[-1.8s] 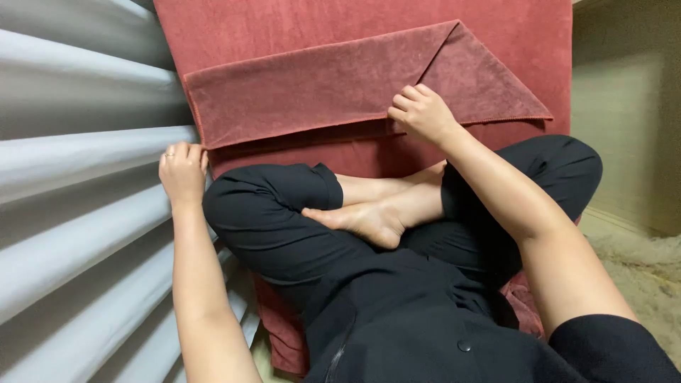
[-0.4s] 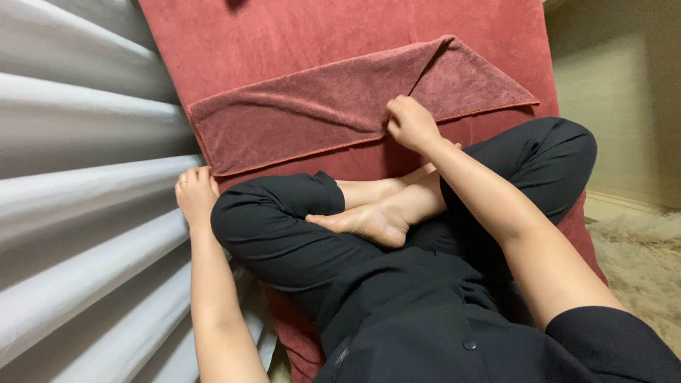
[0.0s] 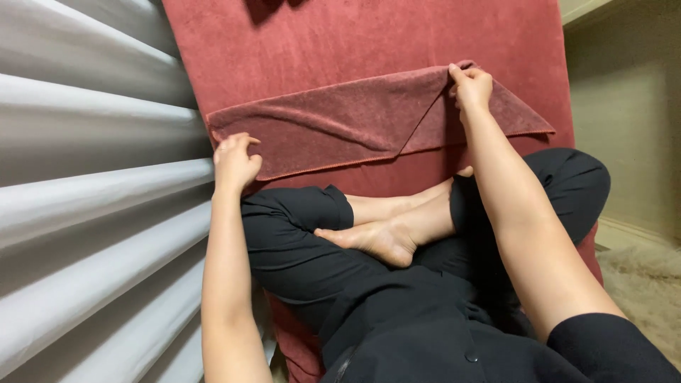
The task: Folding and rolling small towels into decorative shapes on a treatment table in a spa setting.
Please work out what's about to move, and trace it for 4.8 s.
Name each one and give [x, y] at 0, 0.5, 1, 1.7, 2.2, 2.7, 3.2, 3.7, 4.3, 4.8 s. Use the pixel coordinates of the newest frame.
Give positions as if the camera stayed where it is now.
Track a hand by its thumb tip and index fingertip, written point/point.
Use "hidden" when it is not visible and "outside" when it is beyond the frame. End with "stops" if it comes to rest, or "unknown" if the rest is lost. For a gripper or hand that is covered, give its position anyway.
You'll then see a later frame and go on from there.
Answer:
small maroon towel with orange trim: [367, 117] [370, 119] [372, 120] [375, 122] [375, 123] [370, 127] [368, 120] [404, 111] [409, 112] [410, 114]
left hand: [253, 158]/[257, 143] [213, 175]/[205, 159] [335, 127]/[314, 96] [300, 108]/[280, 90] [220, 136]/[202, 129] [236, 151]/[227, 160] [241, 131]/[235, 125] [354, 114]/[346, 95] [388, 139]/[380, 112] [381, 164]/[382, 141]
right hand: [451, 65]/[453, 81] [452, 65]/[456, 80] [463, 67]/[462, 67] [429, 79]/[444, 52] [440, 74]/[454, 46] [448, 75]/[467, 43] [478, 106]/[487, 69] [474, 121]/[482, 85] [468, 126]/[466, 98] [461, 132]/[458, 110]

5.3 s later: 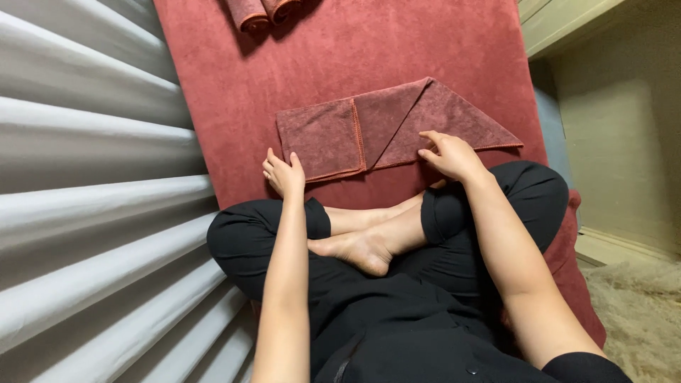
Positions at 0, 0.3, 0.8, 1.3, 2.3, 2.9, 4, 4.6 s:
small maroon towel with orange trim: [378, 130] [379, 128] [383, 128] [381, 123] [356, 130] [366, 132] [375, 127] [387, 127]
left hand: [294, 155]/[270, 149] [293, 148]/[278, 148] [319, 153]/[309, 133] [322, 165]/[323, 145] [332, 171]/[326, 166] [344, 166]/[345, 163] [363, 170]/[349, 150] [387, 174]/[382, 148]
right hand: [421, 152]/[420, 135] [422, 153]/[419, 137] [420, 153]/[417, 139] [334, 156]/[335, 127] [312, 120]/[317, 105] [334, 112]/[333, 100] [339, 113]/[343, 95] [372, 114]/[369, 104]

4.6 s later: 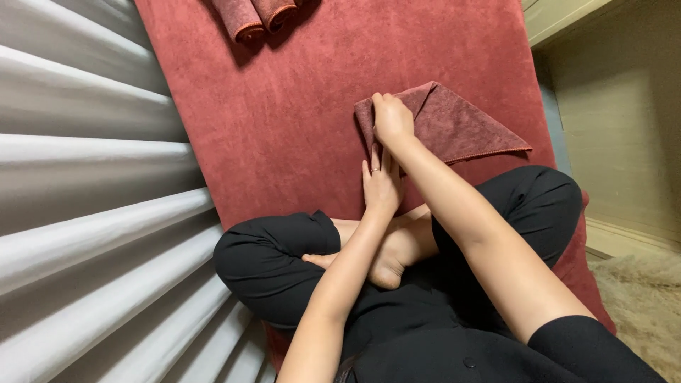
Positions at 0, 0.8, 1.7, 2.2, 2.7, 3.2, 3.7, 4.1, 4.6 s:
small maroon towel with orange trim: [399, 130] [400, 130] [406, 126] [407, 124] [414, 122] [415, 119] [424, 124] [427, 123] [437, 119]
left hand: [401, 179]/[395, 152] [416, 195]/[416, 184] [421, 191]/[420, 153] [421, 192]/[424, 155] [432, 191]/[424, 175] [424, 183]/[417, 152] [425, 170]/[412, 148] [438, 178]/[443, 147] [436, 173]/[434, 158]
right hand: [382, 117]/[379, 107] [380, 121]/[387, 106] [394, 117]/[399, 105] [401, 113]/[410, 101] [388, 128]/[402, 103] [404, 116]/[418, 93] [424, 111]/[436, 99] [430, 110]/[440, 95] [417, 132]/[441, 102]

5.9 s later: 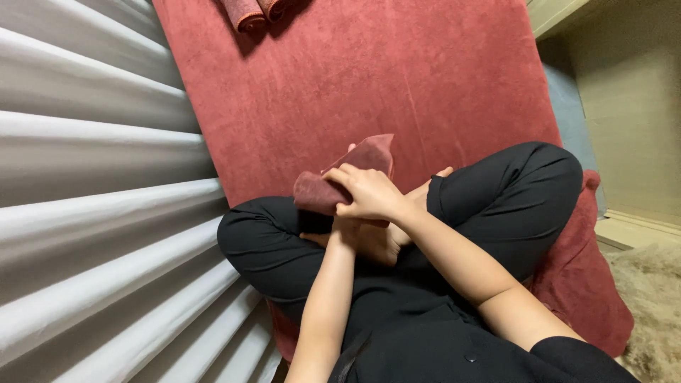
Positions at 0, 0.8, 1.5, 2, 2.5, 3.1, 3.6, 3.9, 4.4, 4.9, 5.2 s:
small maroon towel with orange trim: [343, 189] [340, 211] [348, 191] [368, 187] [365, 197] [367, 203] [359, 202] [353, 196] [355, 204] stops
left hand: [358, 155]/[382, 151] [309, 189]/[328, 185] [340, 173]/[352, 173] [361, 184]/[355, 176] [351, 193]/[346, 184] [374, 199]/[371, 189] [355, 200]/[347, 177] [355, 196]/[332, 171] [347, 196]/[348, 193] [345, 205]/[351, 196] [349, 203]/[352, 201]
right hand: [341, 210]/[327, 180] [334, 224]/[319, 201] [348, 211]/[351, 168] [370, 179]/[372, 160] [370, 199]/[362, 180] [384, 205]/[381, 204] [360, 193]/[372, 195] [357, 189]/[371, 185] [357, 186]/[365, 182] [362, 193]/[366, 184] [363, 193]/[367, 186]

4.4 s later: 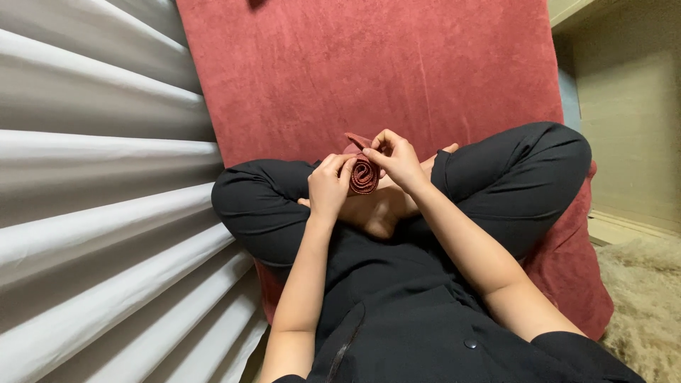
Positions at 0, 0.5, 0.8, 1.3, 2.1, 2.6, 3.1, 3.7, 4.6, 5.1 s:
small maroon towel with orange trim: [361, 170] [359, 174] [360, 175] [354, 178] [362, 176] [365, 178] [369, 166] stops
left hand: [355, 160]/[355, 158] [351, 170]/[358, 161] [355, 167]/[359, 165] [343, 175]/[355, 167] [360, 168]/[360, 167] [358, 177]/[366, 177] [368, 155]/[367, 154] [364, 153]/[363, 152] [375, 165]/[370, 168] [375, 164]/[371, 167]
right hand: [364, 151]/[373, 149] [368, 160]/[373, 152] [369, 161]/[373, 154] [363, 164]/[367, 157] [365, 162]/[368, 156] [367, 177]/[365, 175] [370, 180]/[375, 156] [377, 180]/[373, 156] [384, 198]/[384, 164] [387, 195]/[386, 163]

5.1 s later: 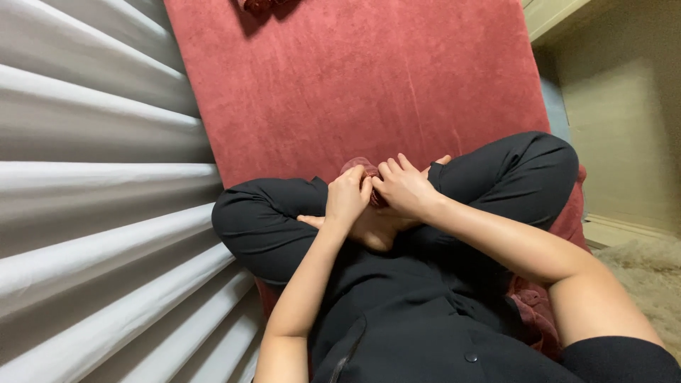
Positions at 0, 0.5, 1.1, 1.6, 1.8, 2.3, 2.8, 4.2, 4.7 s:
small maroon towel with orange trim: [365, 180] [367, 180] [368, 180] [365, 179] [365, 179] [365, 174] [376, 176] [342, 181] [358, 163]
left hand: [367, 180]/[364, 182] [368, 176]/[364, 177] [377, 179]/[372, 180] [354, 169]/[351, 170] [347, 169]/[354, 155] [363, 183]/[354, 155] [381, 182]/[386, 171] [329, 178]/[291, 128] [301, 138]/[299, 129]
right hand: [381, 209]/[379, 178] [380, 214]/[374, 173] [381, 208]/[379, 180] [366, 210]/[375, 155] [368, 204]/[372, 153] [360, 197]/[366, 146] [380, 166]/[393, 143] [375, 211]/[370, 159] [376, 180]/[382, 162]

